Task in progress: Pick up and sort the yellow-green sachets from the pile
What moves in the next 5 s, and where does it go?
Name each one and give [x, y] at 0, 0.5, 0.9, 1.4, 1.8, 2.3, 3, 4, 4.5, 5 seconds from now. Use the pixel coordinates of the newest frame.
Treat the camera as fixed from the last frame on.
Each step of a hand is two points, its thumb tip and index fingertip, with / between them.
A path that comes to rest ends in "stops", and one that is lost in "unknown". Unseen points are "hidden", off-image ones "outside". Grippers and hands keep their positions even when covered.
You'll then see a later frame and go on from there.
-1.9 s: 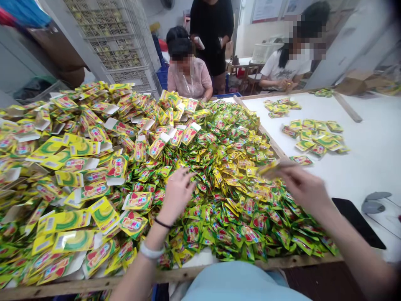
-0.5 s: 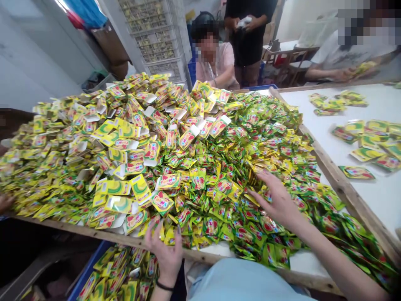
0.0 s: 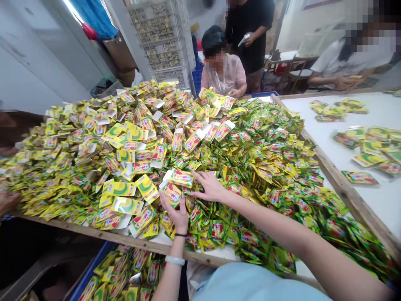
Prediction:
small yellow carton: [172, 195] [232, 154] [227, 155] [227, 155] [227, 155] [225, 150] [243, 202] [363, 170] hidden hidden
small yellow carton: [180, 177] [264, 153] [275, 160] stops
bunch of yellow-green sachets: hidden hidden hidden [270, 203] [259, 194] [259, 202] [261, 193] hidden hidden hidden
left hand: [183, 196]/[164, 190] [242, 161]/[227, 141] [230, 179]/[228, 167] [247, 188]/[248, 187] [259, 202]/[258, 183] [233, 147]/[225, 148] [267, 223]/[257, 208] [246, 219]/[254, 196] [220, 197]/[216, 190] [249, 191]/[251, 186]
right hand: [190, 194]/[190, 171] [265, 172]/[270, 158] [260, 206]/[261, 204] [277, 200]/[276, 196] [265, 194]/[265, 182] [274, 216]/[263, 213] [263, 199]/[259, 194] [353, 193]/[367, 179] [255, 193]/[257, 198] [267, 194]/[271, 194]

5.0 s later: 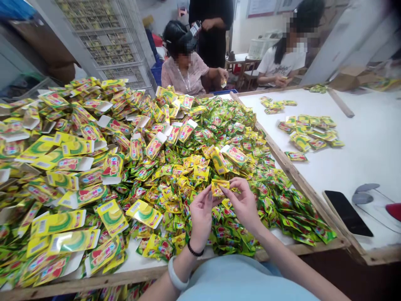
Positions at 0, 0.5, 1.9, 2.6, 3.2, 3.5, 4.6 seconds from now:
small yellow carton: [219, 161] [219, 155] [285, 152] [295, 140] stops
small yellow carton: [234, 155] [234, 155] [234, 155] [234, 155] [234, 155] [234, 155] [235, 187]
bunch of yellow-green sachets: [220, 188] [259, 179] hidden hidden hidden hidden hidden
bunch of yellow-green sachets: hidden hidden hidden [252, 185] [235, 196] [254, 194] [255, 164]
left hand: [210, 192]/[213, 185] [225, 151]/[207, 147] [218, 198]/[222, 179] [225, 205]/[233, 196] [237, 205]/[237, 187] [243, 180]/[237, 164] [246, 200]/[244, 190]
right hand: [226, 190]/[230, 189] [252, 186]/[254, 179] [283, 166]/[285, 158] [257, 185]/[256, 189] [239, 204]/[245, 206] [254, 198]/[253, 201] [256, 171]/[253, 166]

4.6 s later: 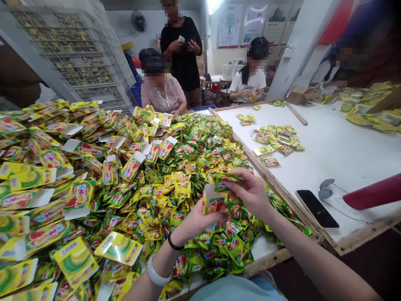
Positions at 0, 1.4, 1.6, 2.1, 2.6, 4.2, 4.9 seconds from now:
small yellow carton: [215, 201] [217, 222] [218, 222] [263, 151] stops
small yellow carton: [132, 166] [132, 166] [132, 166] [132, 166] [132, 166] [132, 162] [207, 219]
bunch of yellow-green sachets: hidden hidden hidden hidden hidden [221, 183] [214, 206]
left hand: [224, 215]/[224, 204] [244, 253]/[235, 226] [244, 267]/[229, 224] [139, 222]/[141, 212] [183, 204]/[190, 188] [140, 167]/[132, 155] [223, 229]/[220, 211]
right hand: [228, 185]/[226, 180] [250, 253]/[252, 254] [242, 251]/[246, 254] [244, 185]/[245, 175] [207, 196]/[207, 198] [220, 187]/[219, 185] [220, 211]/[210, 209]

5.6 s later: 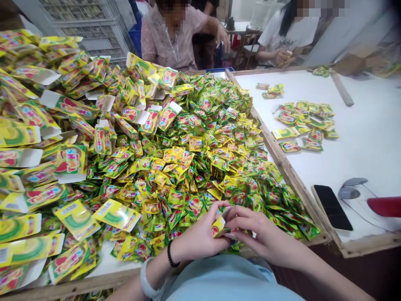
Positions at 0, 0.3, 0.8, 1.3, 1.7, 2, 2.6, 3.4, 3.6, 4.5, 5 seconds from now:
small yellow carton: [219, 225] [268, 162] [295, 123] [295, 123] [295, 123] [295, 123] [295, 123] hidden hidden hidden hidden
small yellow carton: [151, 120] [151, 120] [151, 120] [151, 120] [151, 120] [147, 115] [200, 185] [219, 226] [242, 193] hidden hidden
bunch of yellow-green sachets: hidden hidden [228, 179] [218, 194] [219, 182] [233, 177] [243, 172] hidden hidden hidden hidden
bunch of yellow-green sachets: hidden hidden hidden hidden hidden hidden hidden hidden hidden [248, 188] [226, 181]
left hand: [236, 245]/[235, 207] [224, 201]/[219, 178] [202, 187]/[204, 190] [210, 192]/[210, 186] [210, 179]/[212, 176] [158, 113]/[151, 110] [212, 203]/[211, 181] [236, 262]/[238, 215] [239, 235]/[230, 183] [226, 187]/[224, 187] [223, 184]/[218, 182]
right hand: [231, 237]/[221, 239] [276, 177]/[278, 167] [236, 187]/[228, 185] [225, 197]/[228, 204] [223, 190]/[220, 184] [234, 186]/[232, 180] [246, 185]/[243, 168] [237, 248]/[223, 242] [266, 198]/[259, 196] [251, 191]/[248, 188] [232, 183]/[233, 166]

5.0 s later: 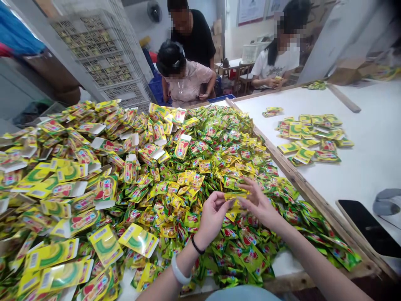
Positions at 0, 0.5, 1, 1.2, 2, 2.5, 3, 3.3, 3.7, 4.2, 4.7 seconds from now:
small yellow carton: [182, 146] [184, 146] [223, 214] [223, 219] [285, 165] hidden hidden hidden hidden hidden hidden
small yellow carton: hidden hidden hidden hidden hidden hidden hidden hidden [154, 156] [215, 196] [219, 220]
bunch of yellow-green sachets: [236, 199] [259, 198] [239, 193] [231, 208] hidden hidden hidden hidden hidden hidden hidden
bunch of yellow-green sachets: hidden hidden hidden hidden hidden hidden [227, 187] [222, 189] [251, 190] [234, 207] [242, 193]
left hand: [233, 202]/[229, 201] [187, 148]/[180, 145] [237, 231]/[235, 221] [241, 237]/[237, 224] [216, 192]/[213, 179] [223, 177]/[220, 171] [221, 194]/[217, 179] [223, 195]/[215, 182] [159, 155]/[157, 147] [205, 201]/[203, 188] [235, 223]/[234, 220]
right hand: [240, 200]/[240, 184] [262, 202]/[260, 198] [247, 202]/[242, 191] [239, 216]/[230, 215] [282, 175]/[286, 157] [248, 196]/[243, 192] [232, 188]/[233, 190] [229, 194]/[232, 183] [252, 193]/[255, 188] [232, 216]/[232, 211] [248, 201]/[248, 195]

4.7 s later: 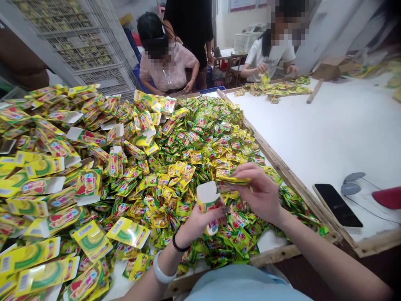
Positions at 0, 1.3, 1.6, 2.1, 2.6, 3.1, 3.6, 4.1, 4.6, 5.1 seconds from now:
small yellow carton: [210, 206] [290, 119] stops
small yellow carton: hidden hidden hidden hidden hidden hidden [143, 152] [191, 189] [190, 193] [197, 195]
bunch of yellow-green sachets: hidden hidden [197, 189] [193, 191] [207, 189] [222, 182] [225, 190] [219, 192] [214, 201] [220, 198]
left hand: [226, 208]/[224, 206] [207, 189]/[208, 193] [194, 193]/[191, 198] [191, 193]/[186, 183] [199, 190]/[204, 188] [182, 161]/[178, 154] [146, 158]/[141, 158] [187, 191]/[191, 189] [182, 188]/[192, 179] [188, 192]/[201, 178]
right hand: [238, 187]/[238, 181] [211, 183]/[211, 174] [218, 181]/[212, 172] [217, 185]/[218, 182] [217, 187]/[217, 192] [223, 185]/[227, 187] [226, 193]/[223, 191] [222, 196]/[213, 186] [215, 212]/[203, 202] [213, 213]/[210, 203]

